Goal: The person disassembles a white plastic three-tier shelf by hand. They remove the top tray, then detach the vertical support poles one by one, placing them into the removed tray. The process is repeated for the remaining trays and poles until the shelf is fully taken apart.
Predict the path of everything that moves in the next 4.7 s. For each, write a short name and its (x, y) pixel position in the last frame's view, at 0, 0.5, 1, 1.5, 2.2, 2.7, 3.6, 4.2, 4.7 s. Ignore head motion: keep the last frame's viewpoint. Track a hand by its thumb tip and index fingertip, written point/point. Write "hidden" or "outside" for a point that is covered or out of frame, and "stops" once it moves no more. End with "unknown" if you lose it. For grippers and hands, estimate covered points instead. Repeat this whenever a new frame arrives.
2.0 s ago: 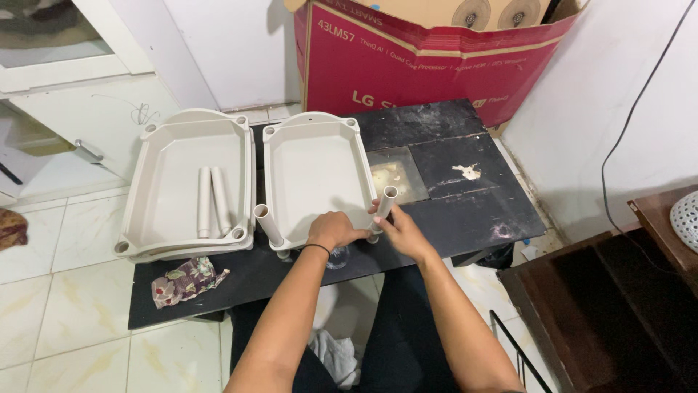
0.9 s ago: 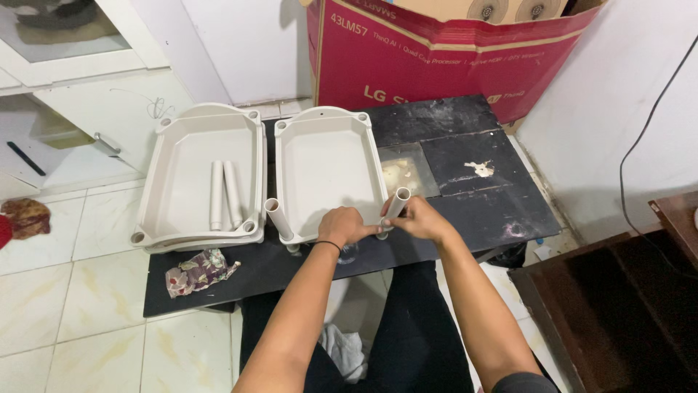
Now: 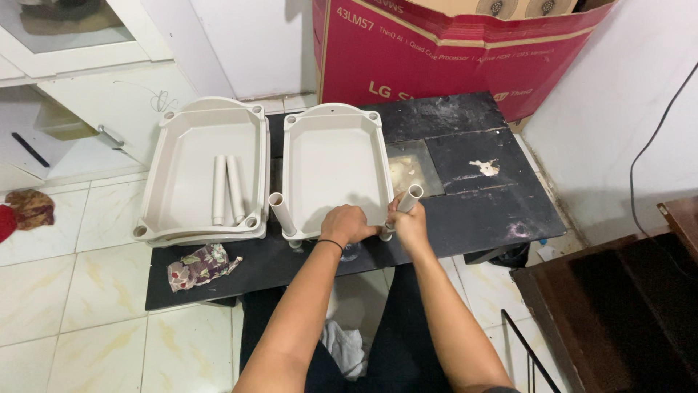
white plastic shelf tray: (336, 171) (338, 174) (333, 174) (333, 174) (333, 174) (333, 174) (344, 166) (356, 169) (352, 169)
long white plastic pole: (405, 205) (415, 200) (328, 207) (242, 206) (243, 181) (251, 178) (241, 181) stops
long white plastic pole: (282, 214) (282, 214) (282, 214) (282, 214) (282, 214) (282, 214) (298, 211) (301, 209) (308, 188)
left hand: (384, 234)/(360, 234) (366, 215)/(362, 217) (331, 215)/(325, 198) (236, 192)/(228, 182) (253, 197)/(244, 186) (256, 206)/(257, 196) (304, 227)/(300, 221) (302, 233)/(298, 227) (307, 222)/(303, 213)
right hand: (390, 218)/(394, 212) (402, 197)/(407, 186) (338, 231)/(334, 204) (260, 252)/(253, 232) (245, 211)/(251, 209) (275, 226)/(289, 232) (281, 197)/(293, 209) (283, 182)/(296, 204) (301, 181)/(312, 162)

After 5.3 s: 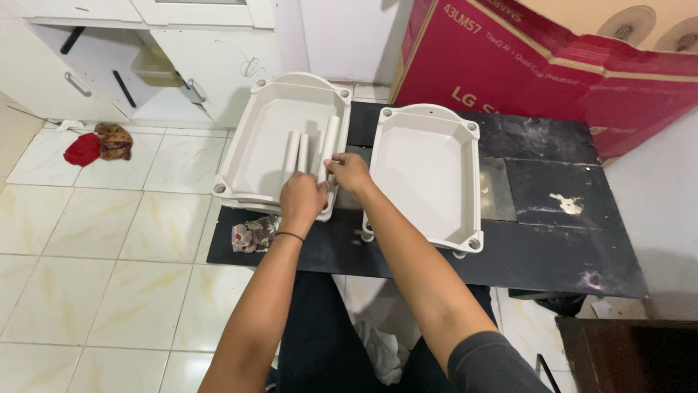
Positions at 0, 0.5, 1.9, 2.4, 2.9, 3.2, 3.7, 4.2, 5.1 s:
white plastic shelf tray: (425, 179) (425, 179) (431, 177) (452, 169) (450, 157) (442, 156) (440, 156) (441, 159) (436, 154)
long white plastic pole: (328, 150) (330, 159) (343, 168) stops
short white plastic shelf foot: (459, 253) (459, 253) (473, 254) (468, 238) (449, 226) stops
left hand: (326, 182)/(315, 185) (325, 184)/(318, 187) (382, 244)/(378, 224) (373, 235)/(376, 206) (436, 203)/(434, 181) (431, 206)/(426, 199) stops
right hand: (326, 161)/(331, 158) (346, 172)/(343, 170) (465, 252)/(473, 247) (450, 240)/(467, 229) (456, 217)/(443, 220) (461, 207)/(443, 220) (456, 212)/(443, 218) (458, 211)/(451, 219) (450, 210)/(444, 226)

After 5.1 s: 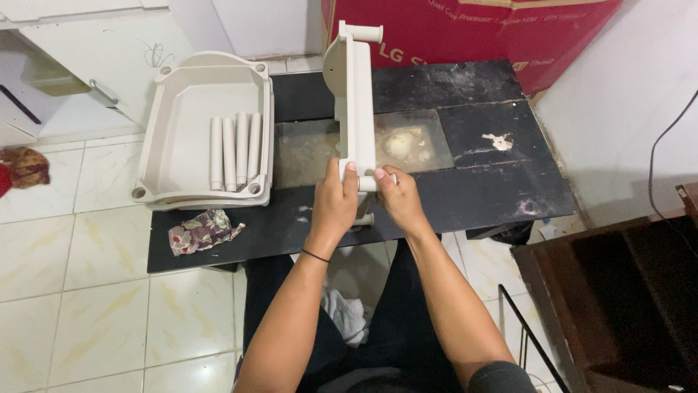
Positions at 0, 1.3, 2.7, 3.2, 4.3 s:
short white plastic shelf foot: (375, 183) (372, 183) (415, 167) (374, 160) (231, 135)
left hand: (352, 164)/(349, 167) (350, 165)/(346, 168) (359, 166)/(350, 153) (361, 167)/(358, 145) (240, 145)/(225, 153)
right hand: (379, 170)/(378, 187) (378, 167)/(380, 192) (418, 169)/(415, 166) (376, 164)/(376, 156) (347, 161)/(375, 130)

